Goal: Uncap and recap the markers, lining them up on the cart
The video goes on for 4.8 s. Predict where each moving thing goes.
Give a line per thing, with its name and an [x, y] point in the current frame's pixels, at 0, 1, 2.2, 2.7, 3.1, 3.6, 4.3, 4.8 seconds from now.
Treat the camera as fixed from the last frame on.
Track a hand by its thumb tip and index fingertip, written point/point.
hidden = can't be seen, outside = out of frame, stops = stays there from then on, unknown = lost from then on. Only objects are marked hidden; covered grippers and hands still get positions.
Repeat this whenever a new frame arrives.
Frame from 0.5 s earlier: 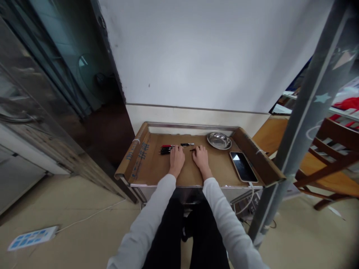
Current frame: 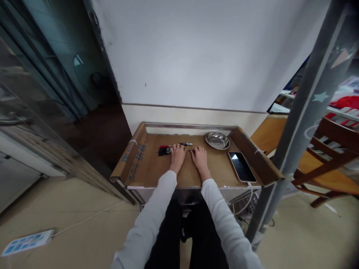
black marker: [186, 144] [190, 153] [168, 157] [165, 158] [166, 157] [183, 155] [185, 145] [182, 148]
left hand: [186, 150]/[184, 149] [191, 154]/[191, 152] [171, 158]/[172, 154] [181, 163]/[184, 162] [171, 160]/[173, 156] [182, 156]/[184, 152] [182, 140]/[180, 138] [181, 149]/[184, 147]
right hand: [193, 151]/[193, 151] [197, 154]/[195, 153] [194, 160]/[196, 153] [194, 163]/[196, 157] [195, 163]/[195, 158] [190, 148]/[188, 148] [193, 150]/[192, 148] [185, 155]/[181, 154]

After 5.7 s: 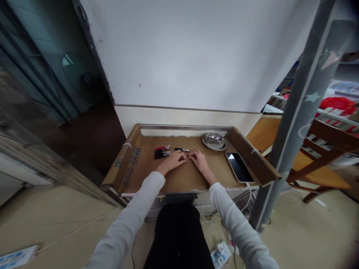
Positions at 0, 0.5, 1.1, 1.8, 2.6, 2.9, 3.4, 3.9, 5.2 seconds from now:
black marker: [162, 154] [162, 154] [162, 154] [162, 154] [162, 154] [162, 154] [162, 154] [164, 153] [181, 149]
black marker: [161, 157] [157, 158] [170, 164] [184, 151] [180, 152] [183, 153] stops
left hand: [184, 160]/[185, 160] [174, 154]/[174, 151] [169, 164]/[171, 161] [182, 150]/[182, 145] [178, 154]/[180, 153] [179, 156]/[182, 153] [182, 155]/[181, 155] [166, 154]/[166, 152] [176, 146]/[176, 144]
right hand: [190, 157]/[188, 157] [191, 153]/[189, 152] [186, 153]/[183, 153] [187, 154]/[185, 153] [183, 161]/[179, 152] [188, 160]/[188, 157] [189, 155]/[188, 155] [193, 158]/[191, 158] [194, 154]/[192, 151]

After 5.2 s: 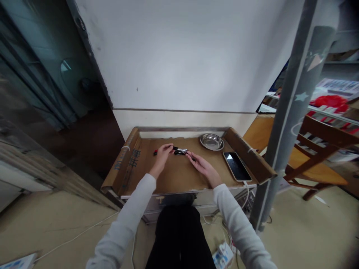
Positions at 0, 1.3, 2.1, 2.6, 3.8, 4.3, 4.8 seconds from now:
black marker: [155, 154] [155, 154] [176, 152] [172, 149] [184, 158] [182, 156] [181, 156]
left hand: [174, 147]/[174, 145] [174, 156]/[173, 152] [176, 154]/[177, 150] [167, 147]/[164, 144] [189, 161]/[192, 160] [182, 161]/[182, 160] [180, 162]/[180, 162]
right hand: [192, 154]/[190, 152] [189, 157]/[189, 154] [182, 152]/[179, 151] [185, 157]/[182, 155] [191, 156]/[186, 153] [189, 158]/[190, 153] [190, 160]/[188, 158]

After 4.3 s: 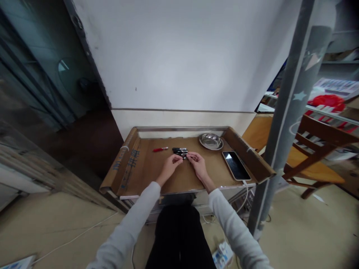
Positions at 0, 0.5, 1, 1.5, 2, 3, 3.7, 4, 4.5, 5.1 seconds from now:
red marker: [160, 149] [160, 149] [160, 149] [162, 148] [176, 156] [181, 159] stops
left hand: [181, 160]/[182, 160] [179, 162]/[179, 161] [179, 160]/[178, 159] [164, 152]/[163, 148] [178, 159]/[179, 153] [177, 164]/[178, 163] [179, 164]/[179, 164] [174, 161]/[173, 158] [163, 160]/[159, 154] [163, 161]/[159, 155]
right hand: [189, 157]/[189, 153] [190, 160]/[187, 158] [188, 158]/[186, 158] [188, 159]/[186, 157] [185, 152]/[181, 154] [187, 162]/[184, 160] [186, 164]/[186, 163] [192, 160]/[193, 157] [197, 161]/[199, 157] [197, 161]/[198, 158]

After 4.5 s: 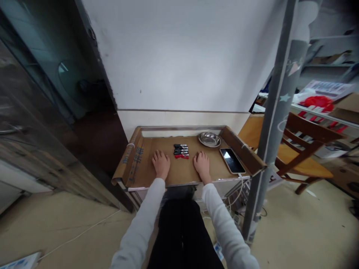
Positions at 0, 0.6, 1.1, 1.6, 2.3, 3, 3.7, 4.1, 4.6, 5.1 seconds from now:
red marker: [181, 157] [181, 157] [181, 157] [183, 157] [182, 155] [182, 155] [183, 160] [182, 155] [165, 151] [164, 150]
left hand: [166, 156]/[161, 151] [166, 157]/[162, 152] [165, 157]/[163, 152] [180, 160]/[180, 159] [180, 153]/[182, 152] [180, 154]/[182, 153] [186, 160]/[185, 157] [183, 156]/[183, 154] [169, 151]/[171, 150] [179, 157]/[180, 155]
right hand: [197, 157]/[198, 153] [197, 157]/[198, 154] [197, 157]/[198, 154] [189, 160]/[189, 158] [188, 155]/[187, 154] [187, 156]/[186, 154] [193, 153]/[191, 153] [188, 155]/[186, 153] [190, 156]/[187, 152] [189, 156]/[189, 155]

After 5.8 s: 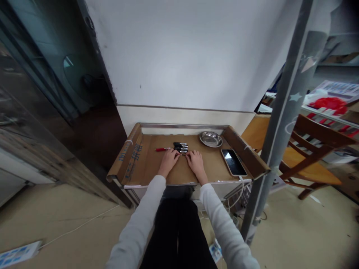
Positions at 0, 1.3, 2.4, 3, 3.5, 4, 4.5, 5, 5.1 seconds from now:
black marker: [182, 153] [170, 151] [163, 150] stops
black marker: [181, 150] [181, 150] [181, 150] [181, 151] [180, 153] [181, 155] [181, 153] [166, 152] [166, 151]
left hand: [179, 156]/[180, 155] [176, 152]/[176, 150] [178, 154]/[178, 152] [180, 155]/[181, 153] [181, 155]/[182, 149] [184, 157]/[182, 153] [182, 154]/[181, 153] [168, 152]/[168, 150] [168, 152]/[169, 149]
right hand: [187, 156]/[187, 155] [186, 158]/[184, 147] [188, 154]/[188, 152] [185, 155]/[184, 154] [191, 153]/[191, 153] [192, 154]/[191, 153] [187, 155]/[185, 150] [190, 153]/[187, 146] [189, 153]/[186, 146]

